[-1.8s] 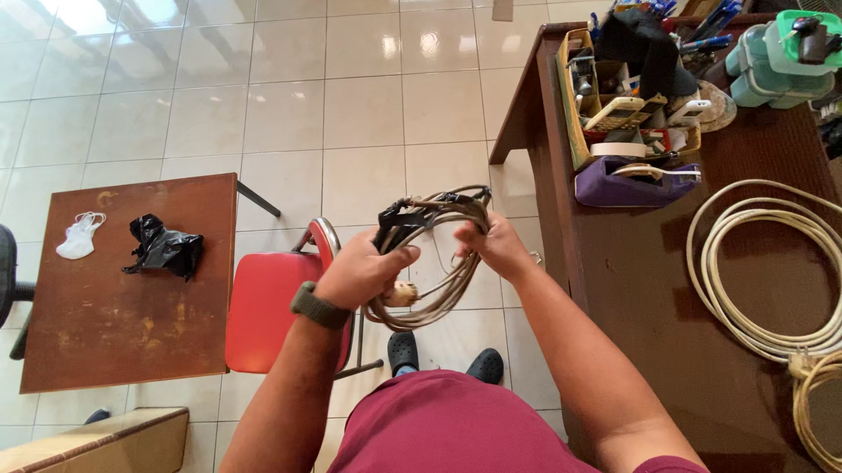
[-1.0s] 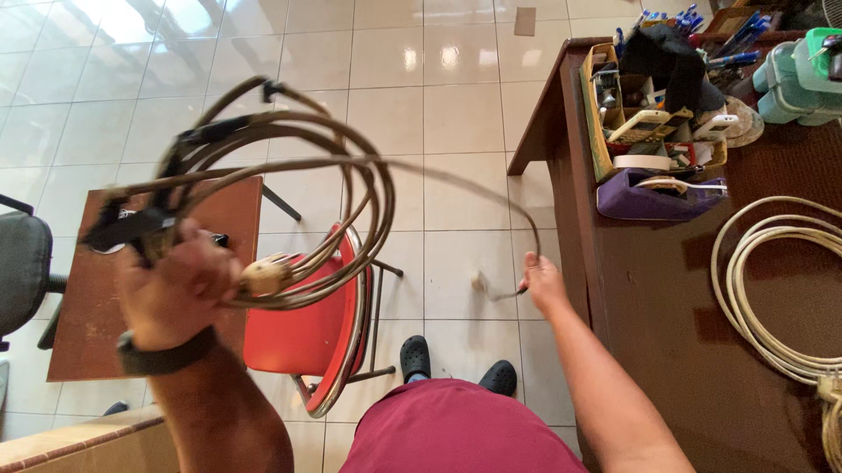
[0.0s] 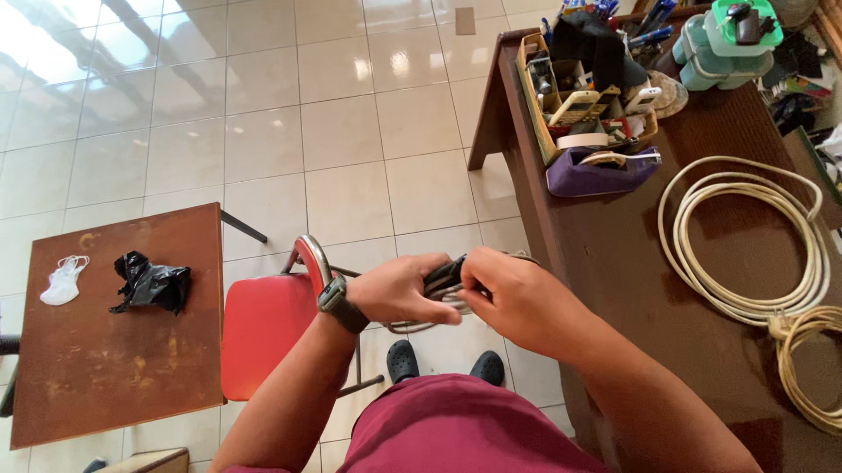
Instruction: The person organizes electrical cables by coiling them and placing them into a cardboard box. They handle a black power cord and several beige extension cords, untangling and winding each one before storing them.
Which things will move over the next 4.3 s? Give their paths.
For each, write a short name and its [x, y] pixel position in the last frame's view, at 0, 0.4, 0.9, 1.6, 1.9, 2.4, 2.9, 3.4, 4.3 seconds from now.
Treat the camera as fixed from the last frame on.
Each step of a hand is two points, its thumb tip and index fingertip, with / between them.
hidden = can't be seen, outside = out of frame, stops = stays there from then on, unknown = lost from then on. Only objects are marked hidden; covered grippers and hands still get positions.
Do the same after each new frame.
gray-brown extension cord with power strip: [445, 286] [434, 278] [423, 269] [446, 268] [445, 258] [437, 250] [439, 241] [445, 234] [396, 201]
left hand: [453, 312]/[447, 284] [430, 293]/[447, 276] [409, 253]/[415, 241] [433, 235]/[438, 212] [403, 224]/[402, 219] [380, 232]/[383, 221] [377, 224]/[374, 225] [398, 239]/[392, 236] [334, 260]/[325, 255]
right hand: [466, 297]/[475, 285] [492, 270]/[496, 249] [460, 244]/[454, 210] [461, 247]/[450, 216] [509, 264]/[468, 183] [510, 251]/[491, 245] [506, 252]/[492, 231] [509, 230]/[497, 229] [475, 263]/[470, 242]

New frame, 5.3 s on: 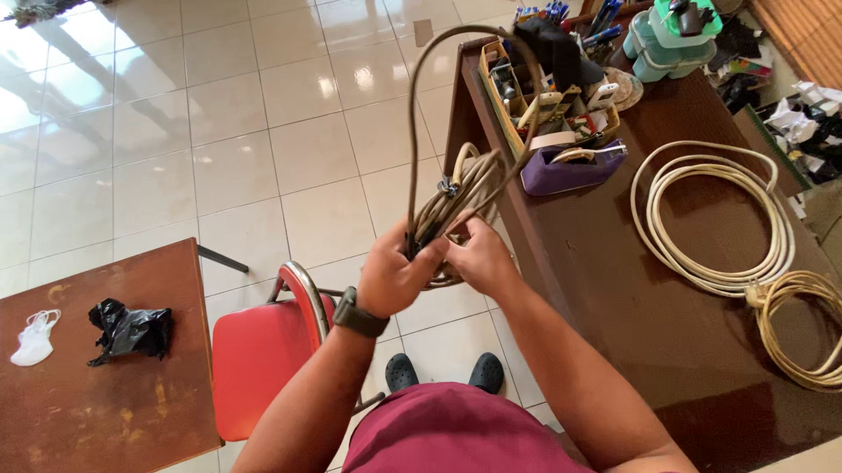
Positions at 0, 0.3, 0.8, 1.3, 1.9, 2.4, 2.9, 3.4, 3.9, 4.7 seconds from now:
gray-brown extension cord with power strip: [460, 191] [452, 196] [434, 195] [382, 151] [454, 183] [498, 194] [540, 267] [618, 273] outside outside
left hand: [442, 244]/[440, 223] [423, 247]/[424, 235] [350, 250]/[371, 224] [356, 182]/[349, 179] [439, 210]/[435, 209] [492, 230]/[486, 215] [525, 265]/[520, 254] [598, 256]/[596, 254] outside outside
right hand: [439, 237]/[447, 227] [506, 232]/[514, 229] [489, 230]/[493, 208] [503, 261]/[497, 234] [503, 208]/[471, 221] [474, 230]/[482, 228] [467, 222]/[450, 222] [520, 302]/[537, 278] outside outside

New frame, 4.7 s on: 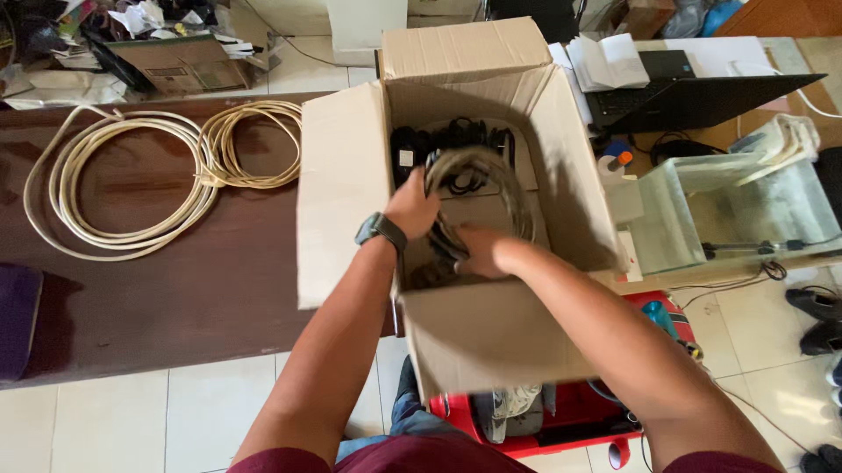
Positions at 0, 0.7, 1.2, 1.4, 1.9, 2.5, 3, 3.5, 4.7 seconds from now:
gray-brown extension cord with power strip: [476, 210] [502, 221] [504, 225] [504, 227] [485, 256] [485, 256] [485, 256] [485, 256] hidden
off-white cable: [122, 181] [122, 181] [122, 181] [122, 181] [122, 181] [122, 181] [166, 228] [143, 222] outside
left hand: [434, 193]/[422, 167] [452, 209]/[457, 180] [465, 223]/[469, 197] [465, 234]/[462, 203] [444, 203]/[444, 196] [148, 269]/[149, 248] [135, 290]/[134, 268] [28, 272]/[1, 233] outside
right hand: [457, 269]/[456, 235] [478, 269]/[474, 247] [484, 272]/[474, 255] [481, 264]/[474, 250] [453, 199]/[452, 192] [199, 249]/[199, 239] [199, 256]/[173, 246] [130, 263]/[141, 260] outside

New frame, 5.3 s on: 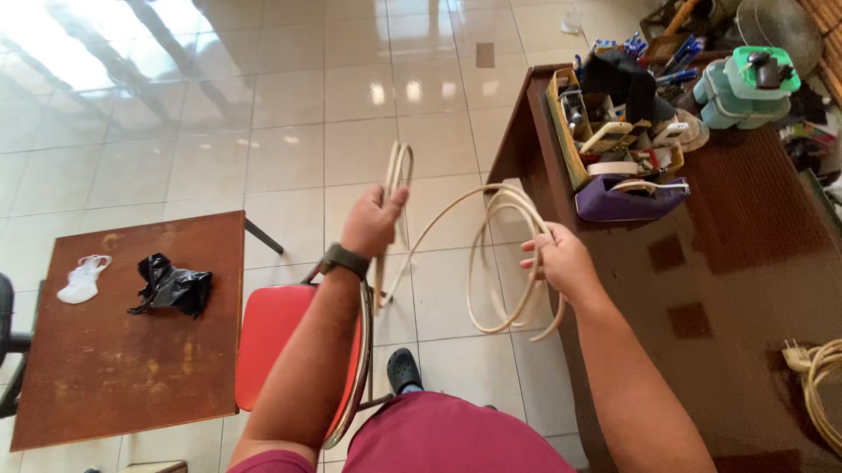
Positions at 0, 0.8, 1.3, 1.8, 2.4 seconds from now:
off-white cable: [474, 250] [438, 216] [456, 249] [470, 262] [502, 247]
left hand: [403, 190]/[398, 204] [396, 123]/[387, 135] [463, 166]/[448, 170] [441, 189]/[441, 189] [485, 283]/[484, 243]
right hand: [541, 234]/[534, 229] [506, 260]/[516, 241] [509, 187]/[510, 145] [520, 201]/[538, 218] [559, 189]/[556, 204]

